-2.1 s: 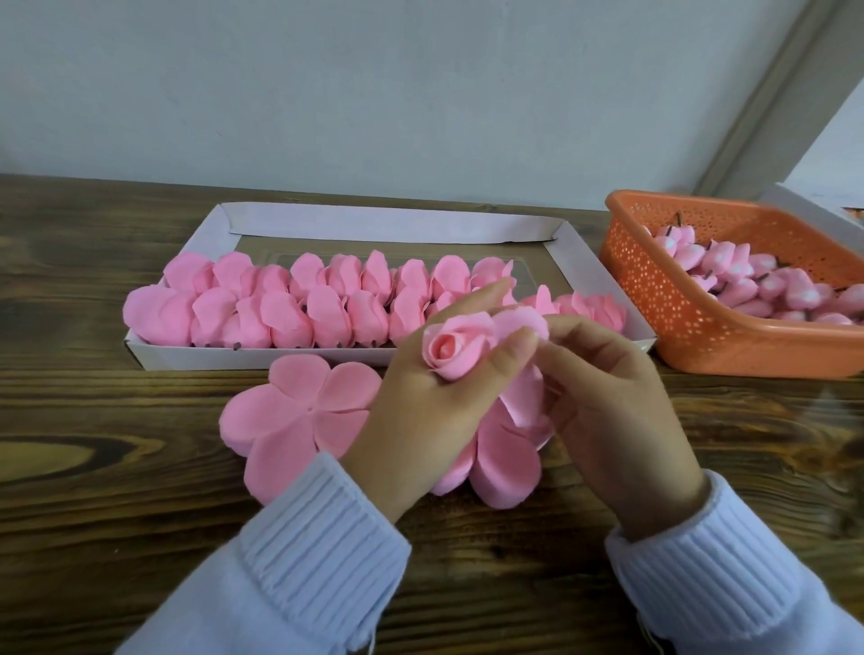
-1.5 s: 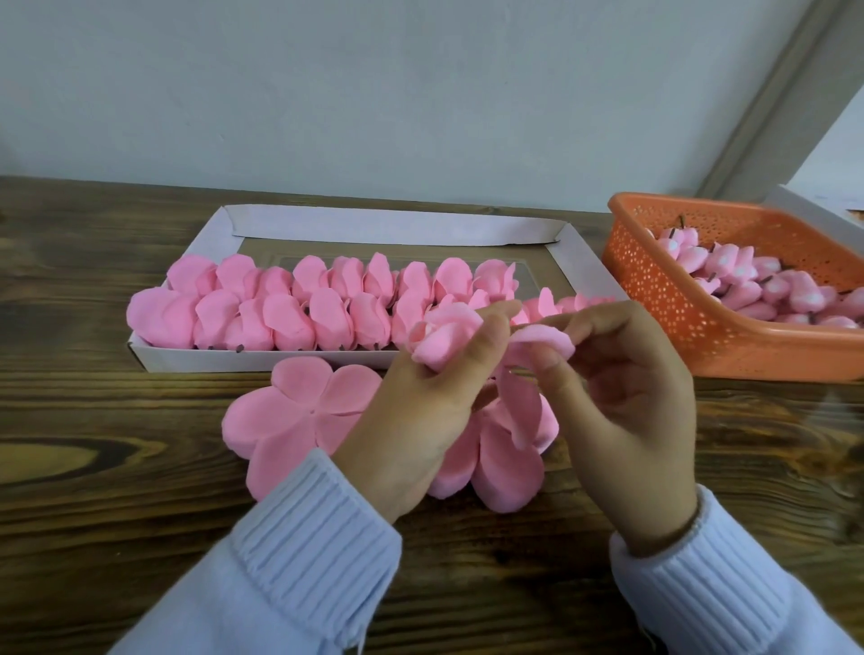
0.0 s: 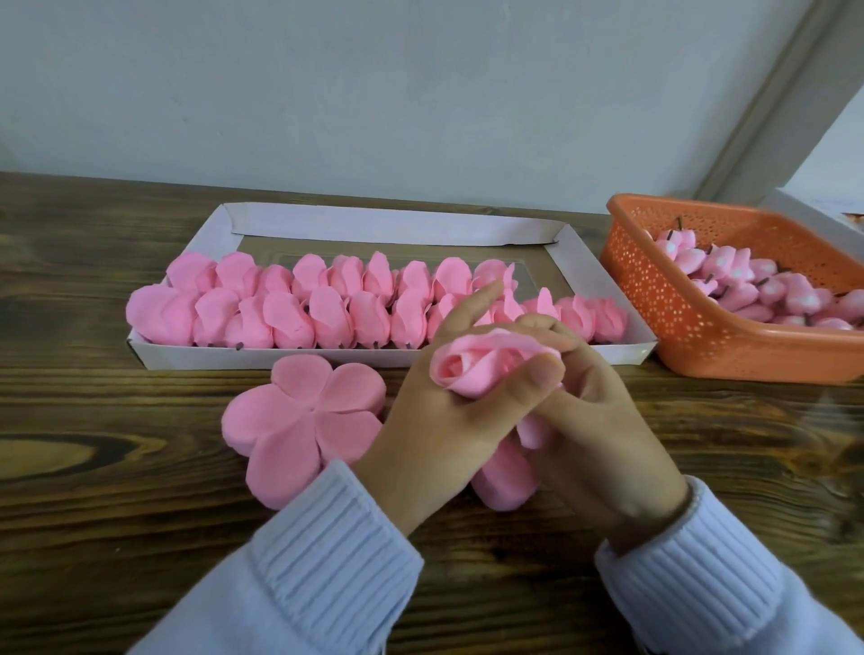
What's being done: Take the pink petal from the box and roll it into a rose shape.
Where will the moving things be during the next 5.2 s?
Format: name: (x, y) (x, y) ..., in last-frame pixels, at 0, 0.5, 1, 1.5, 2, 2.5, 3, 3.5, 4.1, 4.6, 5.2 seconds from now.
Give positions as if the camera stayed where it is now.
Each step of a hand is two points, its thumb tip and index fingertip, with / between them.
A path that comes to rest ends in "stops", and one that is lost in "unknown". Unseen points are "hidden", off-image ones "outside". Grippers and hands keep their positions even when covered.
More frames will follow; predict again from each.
pink foam rose: (483, 362) (499, 388) (495, 381) (490, 373) (494, 377) (484, 368) (499, 383) (505, 387) (470, 357) (465, 354) (483, 361)
left hand: (577, 355)/(571, 313) (596, 430)/(595, 339) (583, 407)/(558, 309) (561, 374)/(564, 314) (563, 381)/(574, 315) (566, 372)/(552, 309) (575, 397)/(545, 296) (573, 405)/(550, 320) (553, 341)/(581, 349) (540, 324)/(562, 308) (555, 350)/(591, 350)
right hand: (501, 377)/(482, 334) (496, 370)/(442, 366) (506, 368)/(490, 354) (508, 354)/(484, 335) (515, 352)/(516, 341) (528, 356)/(533, 342) (513, 361)/(511, 352) (517, 360)/(524, 345) (540, 337)/(557, 294) (505, 360)/(497, 359) (533, 345)/(543, 334)

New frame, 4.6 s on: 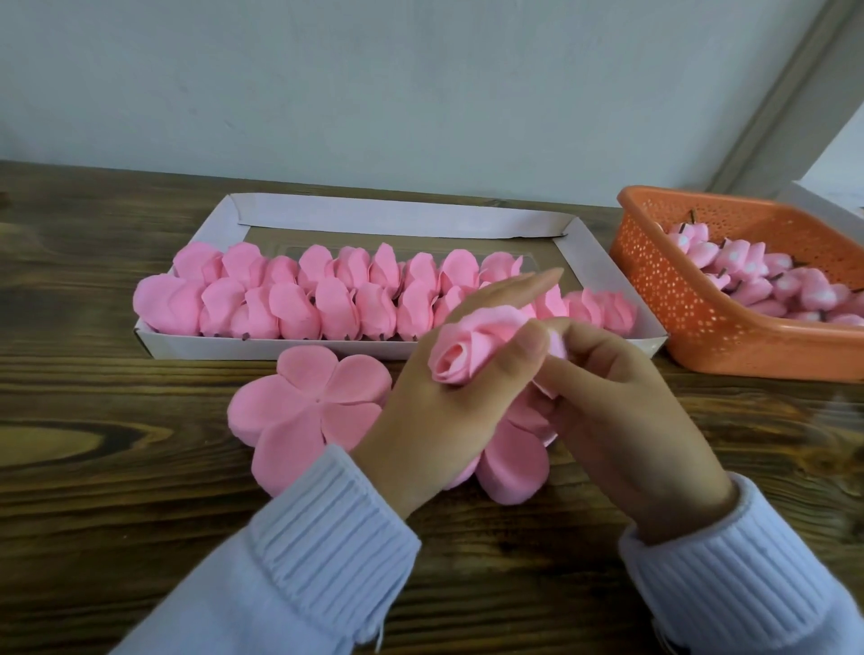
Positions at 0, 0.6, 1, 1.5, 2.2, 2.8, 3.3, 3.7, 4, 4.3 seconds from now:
pink foam rose: (473, 346) (491, 353) (490, 350) (472, 340) (472, 337) (484, 355) (487, 359) (482, 362) (492, 366) (478, 356)
left hand: (550, 315)/(573, 300) (566, 343)/(602, 342) (563, 356)/(564, 356) (568, 356)/(541, 362) (571, 352)/(544, 350) (588, 371)/(571, 371) (579, 349)/(583, 374) (582, 335)/(581, 379) (594, 361)/(585, 371) (575, 365)/(573, 381)
right hand: (513, 353)/(504, 351) (542, 337)/(552, 326) (556, 336)/(547, 337) (508, 341)/(495, 368) (511, 364)/(472, 343) (519, 375)/(461, 346) (506, 360)/(463, 379) (503, 355)/(457, 376) (506, 369)/(457, 383) (505, 386)/(453, 354)

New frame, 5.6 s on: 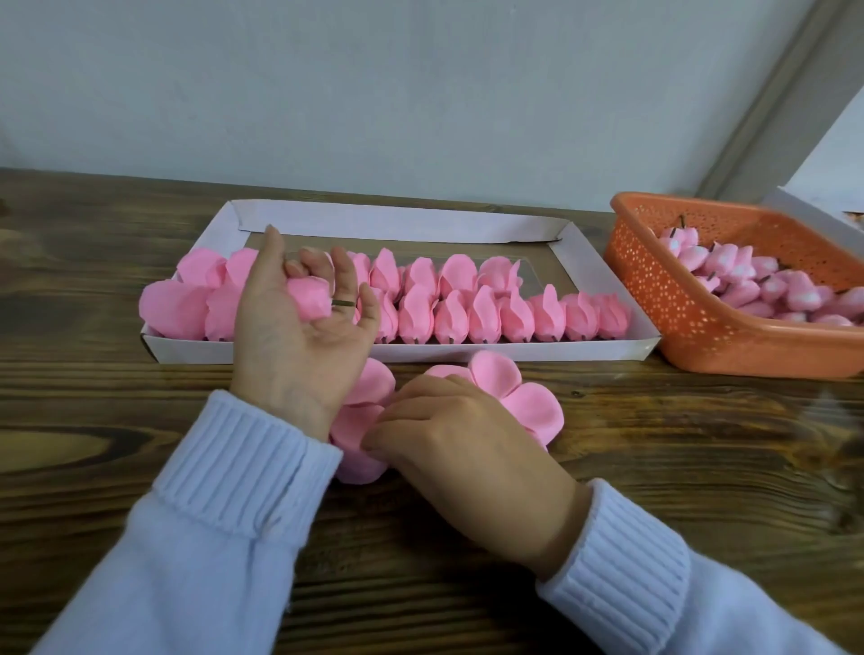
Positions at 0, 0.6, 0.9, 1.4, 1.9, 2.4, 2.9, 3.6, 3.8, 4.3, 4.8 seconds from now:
pink foam rose: (309, 297) (317, 297) (326, 300) (423, 338) (425, 318) (403, 304) (443, 314) (453, 339) (448, 338) stops
pink five-lobed petal sheet: (356, 412) (360, 404) (424, 382) (521, 344) (506, 347) (505, 344) (508, 350) (506, 341) (503, 343) (491, 345) (494, 348)
left hand: (276, 217)/(290, 265) (292, 217)/(305, 266) (308, 218)/(318, 265) (482, 302)/(470, 339) (480, 321)/(434, 354) (437, 253)/(461, 331) (419, 242)/(489, 199) (475, 280)/(501, 250) (468, 280)/(490, 243) (461, 288)/(482, 232) (468, 288)/(485, 235)
right hand: (377, 451)/(370, 457) (404, 419)/(400, 419) (486, 328)/(473, 329) (535, 308)/(564, 279) (517, 327)/(491, 308) (513, 343)/(512, 337) (507, 332)/(501, 345) (498, 336)/(486, 355) (503, 337)/(477, 349) (489, 349)/(463, 313) (488, 351)/(469, 310)

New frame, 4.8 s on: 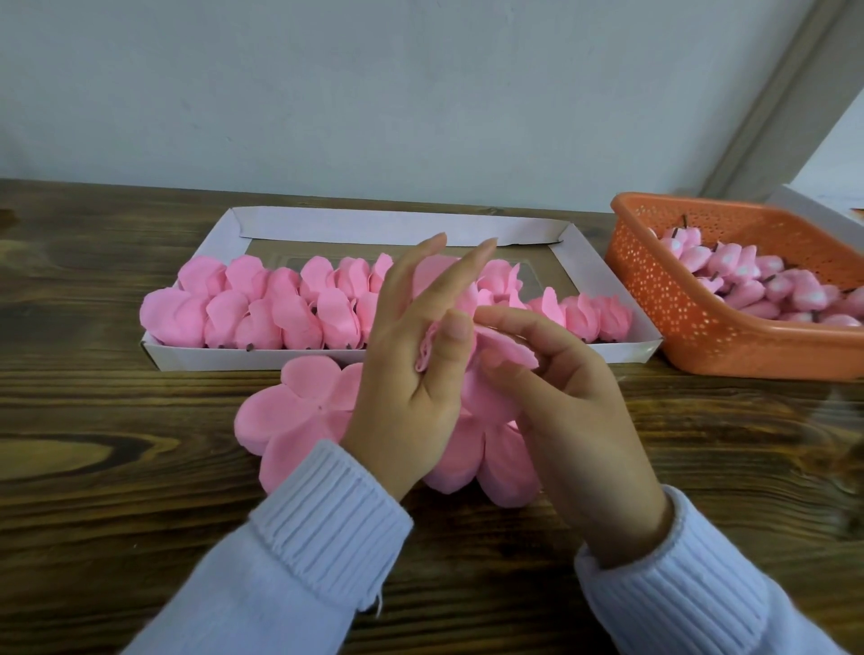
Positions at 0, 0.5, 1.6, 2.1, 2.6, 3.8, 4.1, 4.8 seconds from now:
pink foam rose: (439, 340) (442, 337) (443, 327) (460, 336) (471, 345) (437, 325) (451, 333) (458, 359)
pink five-lobed petal sheet: (489, 354) (495, 357) (497, 351) (506, 356) (518, 353) (487, 369) (497, 376) (510, 418)
left hand: (460, 294)/(478, 240) (495, 286)/(447, 202) (495, 316)/(519, 296) (515, 315)/(531, 297) (530, 334)/(540, 326) (489, 299)/(514, 320) (513, 321)/(522, 335) (551, 381)/(575, 380)
right hand: (483, 356)/(465, 316) (460, 373)/(457, 321) (482, 345)/(462, 308) (525, 319)/(506, 321) (538, 318)/(525, 334) (481, 359)/(491, 322) (488, 360)/(491, 310) (490, 370)/(476, 306)

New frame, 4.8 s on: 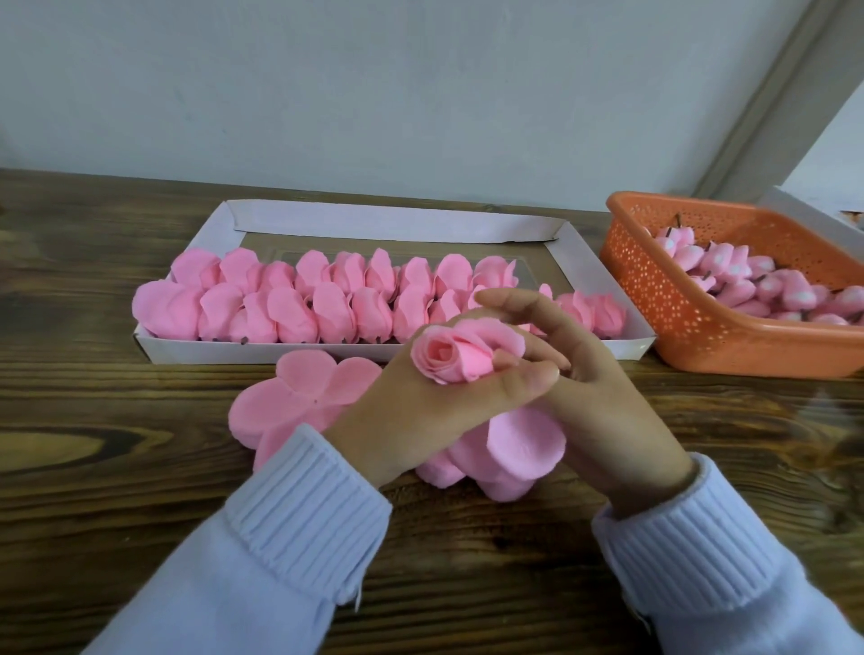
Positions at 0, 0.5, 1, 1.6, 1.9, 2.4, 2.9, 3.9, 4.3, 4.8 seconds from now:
pink foam rose: (455, 352) (476, 362) (432, 317) (429, 315) (445, 328) (460, 345) (447, 330) (455, 319) (427, 305) (421, 300)
pink five-lobed petal sheet: (506, 412) (509, 393) (483, 359) (490, 345) (502, 340) (514, 346) (497, 356) (491, 358) (484, 349) (473, 344)
left hand: (548, 375)/(571, 374) (567, 403)/(546, 400) (504, 316)/(537, 286) (498, 302)/(521, 279) (519, 325)/(539, 323) (546, 353)/(546, 360) (539, 334)/(546, 334) (536, 322)/(552, 340) (469, 280)/(497, 308) (475, 275)/(498, 319)
right hand: (487, 364)/(473, 300) (508, 335)/(502, 334) (538, 303)/(510, 298) (493, 335)/(492, 325) (517, 320)/(517, 335) (515, 321)/(518, 321) (512, 346)/(493, 296) (489, 341)/(461, 318) (506, 327)/(499, 314) (493, 335)/(503, 343)

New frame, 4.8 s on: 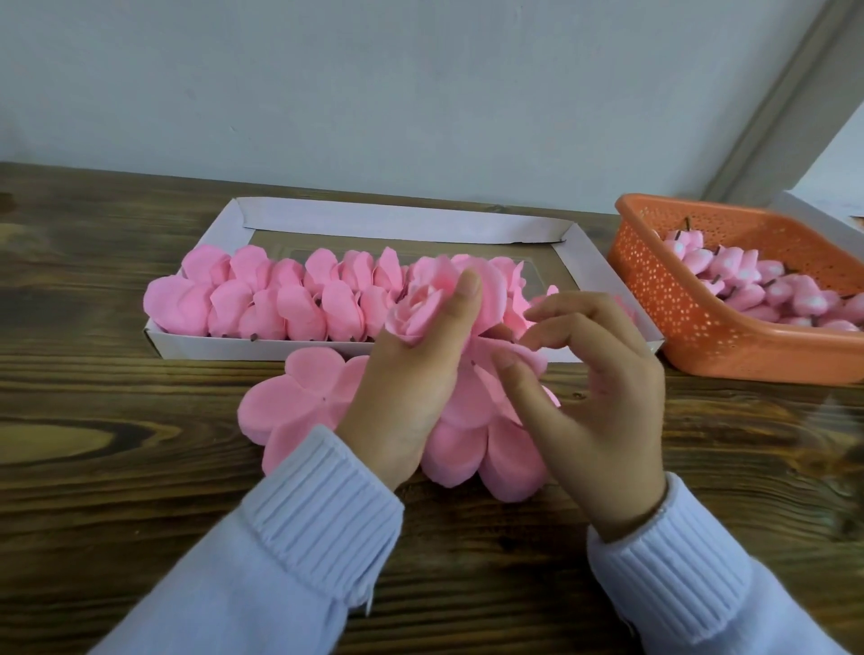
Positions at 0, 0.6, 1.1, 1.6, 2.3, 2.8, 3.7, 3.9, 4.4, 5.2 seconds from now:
pink foam rose: (432, 300) (470, 328) (490, 309) (499, 321) (445, 294) (424, 286) (484, 322) (495, 325) (501, 336) (475, 327)
pink five-lobed petal sheet: (483, 344) (503, 351) (513, 337) (525, 348) (499, 318) (483, 313) (520, 338) (522, 337) (517, 345) (491, 340)
left hand: (487, 275)/(508, 320) (527, 319)/(517, 378) (571, 389)/(570, 340) (518, 374)/(557, 352) (500, 331)/(513, 320) (479, 304)/(479, 300) (500, 397)/(524, 358) (522, 404)/(534, 365) (538, 373)/(534, 318) (560, 353)/(539, 333)
right hand: (503, 336)/(513, 344) (542, 324)/(515, 363) (563, 328)/(524, 292) (491, 346)/(486, 319) (547, 298)/(506, 278) (509, 337)/(509, 352) (555, 321)/(543, 313) (537, 342)/(524, 317) (565, 316)/(552, 301) (520, 331)/(510, 328)

